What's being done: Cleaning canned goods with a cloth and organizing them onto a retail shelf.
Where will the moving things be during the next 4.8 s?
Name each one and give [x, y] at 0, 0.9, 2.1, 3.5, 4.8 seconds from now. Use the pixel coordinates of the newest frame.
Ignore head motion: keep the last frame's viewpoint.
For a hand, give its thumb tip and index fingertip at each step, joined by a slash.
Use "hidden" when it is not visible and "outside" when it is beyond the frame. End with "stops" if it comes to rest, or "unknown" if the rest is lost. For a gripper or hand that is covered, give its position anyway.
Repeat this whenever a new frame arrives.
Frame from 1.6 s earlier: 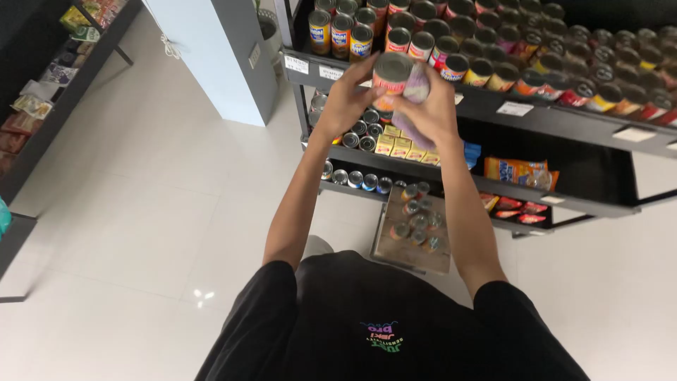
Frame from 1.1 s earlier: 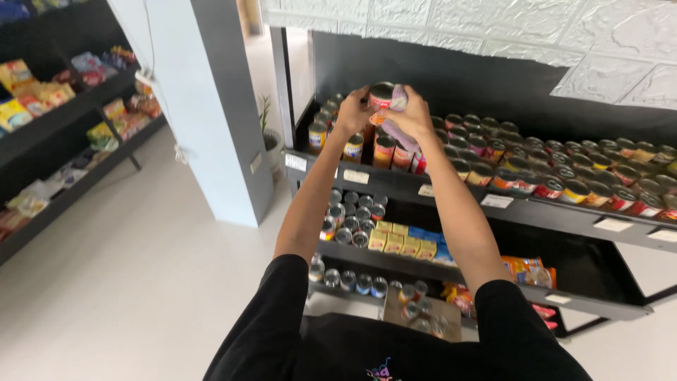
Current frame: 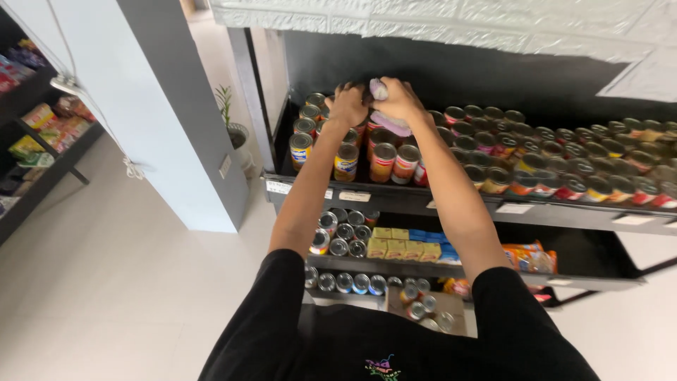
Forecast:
purple cleaning cloth: [385, 110] [405, 265] [359, 373] [365, 332] [402, 172]
wide orange can with red band: [369, 103] [369, 158] stops
slim orange can with red band: [382, 162] [379, 256] [342, 348] [334, 290] [355, 150]
left hand: [370, 100]/[365, 90] [377, 266]/[375, 241] [339, 329]/[360, 334] [349, 311]/[331, 270] [370, 130]/[365, 115]
right hand: [374, 104]/[377, 89] [390, 258]/[398, 231] [343, 360]/[360, 317] [333, 338]/[345, 284] [389, 153]/[406, 135]

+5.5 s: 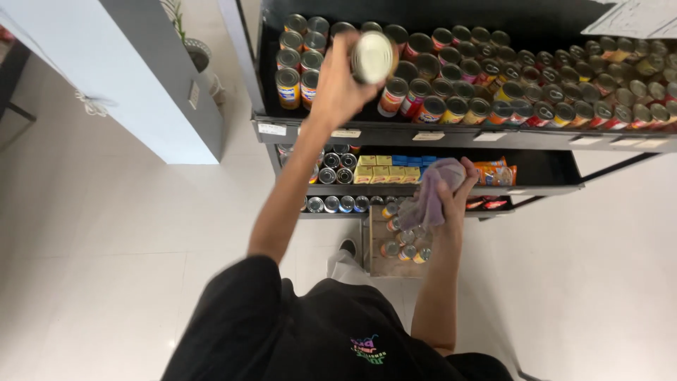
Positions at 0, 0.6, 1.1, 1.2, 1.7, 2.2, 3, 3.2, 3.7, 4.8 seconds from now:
purple cleaning cloth: [434, 193] [366, 227] [421, 242] [417, 278] [457, 326] [454, 314] [373, 288] [361, 277] [382, 103] [391, 39]
wide orange Holiday can: [372, 58] [345, 241] [377, 273] [388, 271] [412, 291] [421, 301] [334, 249] [331, 238] [364, 55] [364, 13]
left hand: [380, 83]/[357, 39] [362, 242]/[347, 223] [390, 284]/[380, 251] [406, 294]/[396, 252] [391, 277]/[411, 270] [441, 316]/[404, 277] [363, 273]/[321, 226] [331, 258]/[314, 215] [367, 63]/[352, 41] [365, 34]/[367, 2]
right hand: [441, 180]/[465, 159] [367, 202]/[357, 207] [427, 225]/[425, 206] [406, 268]/[406, 241] [454, 309]/[452, 290] [437, 296]/[431, 275] [347, 284]/[354, 231] [338, 268]/[341, 218] [361, 75]/[379, 46] [367, 16]/outside

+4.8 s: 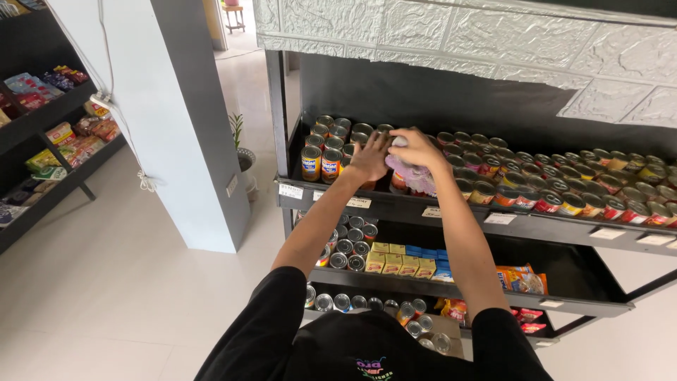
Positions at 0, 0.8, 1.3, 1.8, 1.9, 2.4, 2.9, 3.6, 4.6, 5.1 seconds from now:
purple cleaning cloth: [410, 169] [426, 213] [424, 213] [364, 366] outside outside outside outside outside outside
slim yellow Holiday can: hidden [373, 156] [373, 157] [348, 310] [342, 365] outside outside outside outside outside
left hand: [387, 163]/[390, 140] [378, 172]/[366, 166] [378, 169]/[378, 147] [341, 306]/[352, 300] [328, 340]/[337, 333] outside outside outside outside outside
right hand: [390, 151]/[389, 136] [414, 198]/[412, 179] [411, 194]/[409, 173] [348, 333]/[357, 312] [376, 351]/[374, 338] outside outside outside outside outside

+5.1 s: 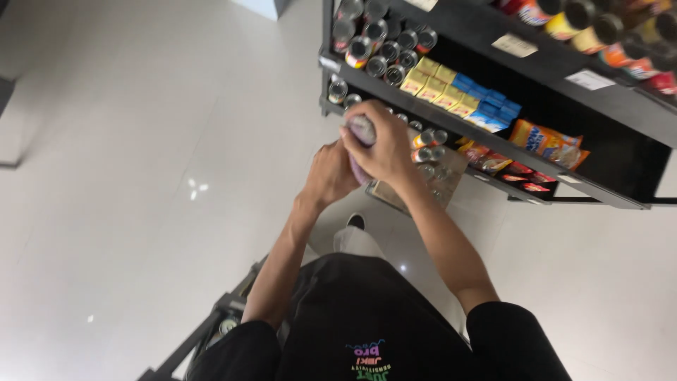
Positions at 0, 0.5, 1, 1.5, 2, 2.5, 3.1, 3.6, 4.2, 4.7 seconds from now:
purple cleaning cloth: [361, 143] [347, 127] [344, 114] [386, 120] [381, 129] [380, 134] [419, 42] outside outside outside
slim yellow Holiday can: [347, 138] [338, 141] [305, 90] [327, 76] [354, 81] [366, 79] outside outside outside outside
left hand: [366, 176]/[354, 153] [352, 158]/[336, 126] [280, 70]/[311, 78] [311, 60]/[328, 57] [356, 93]/[349, 53] [368, 108]/[378, 85] outside outside outside outside
right hand: [339, 132]/[345, 120] [338, 119]/[346, 111] [343, 90]/[359, 83] [381, 86]/[394, 82] [364, 106]/[377, 80] [366, 114]/[382, 82] [404, 13]/outside outside outside outside

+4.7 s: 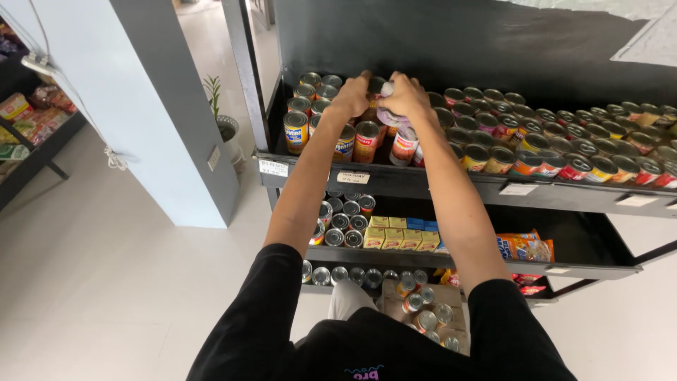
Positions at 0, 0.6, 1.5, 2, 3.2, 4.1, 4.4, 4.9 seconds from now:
purple cleaning cloth: [389, 108] [420, 122] [446, 144] [365, 313] outside outside outside outside
wide orange and pink Holiday can: hidden [386, 95] [384, 98] [356, 268] outside outside outside outside
left hand: [368, 99]/[368, 80] [383, 112]/[371, 93] [395, 101]/[377, 96] [353, 268]/[365, 257] [414, 377]/[418, 363] outside outside outside
right hand: [381, 105]/[391, 88] [403, 105]/[412, 94] [436, 121]/[443, 113] [348, 300]/[369, 265] outside outside outside outside

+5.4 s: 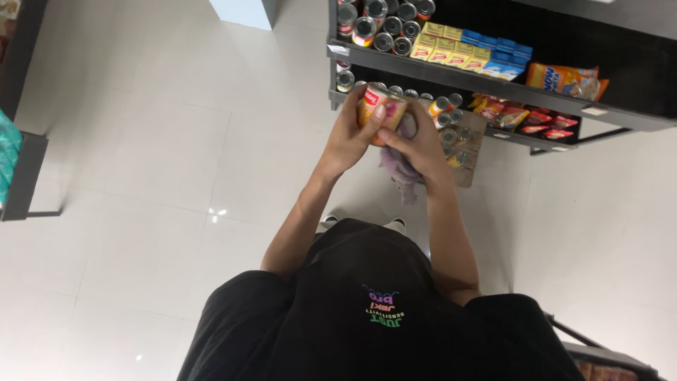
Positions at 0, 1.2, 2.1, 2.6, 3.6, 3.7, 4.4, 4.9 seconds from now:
purple cleaning cloth: [402, 159] outside outside outside [432, 6] [427, 24] [401, 39] [406, 39]
wide orange and pink Holiday can: [381, 113] outside outside hidden hidden hidden hidden hidden
small yellow and orange can: hidden hidden hidden outside [396, 69] [388, 70] [384, 53] [390, 49]
left hand: [387, 110]/[373, 85] outside outside outside [378, 36]/[407, 56] [387, 48]/[393, 54] [384, 33]/[405, 44] [389, 48]/[388, 49]
right hand: [377, 136]/[390, 107] outside outside outside outside [425, 1]/outside [390, 31]/outside [399, 36]/outside

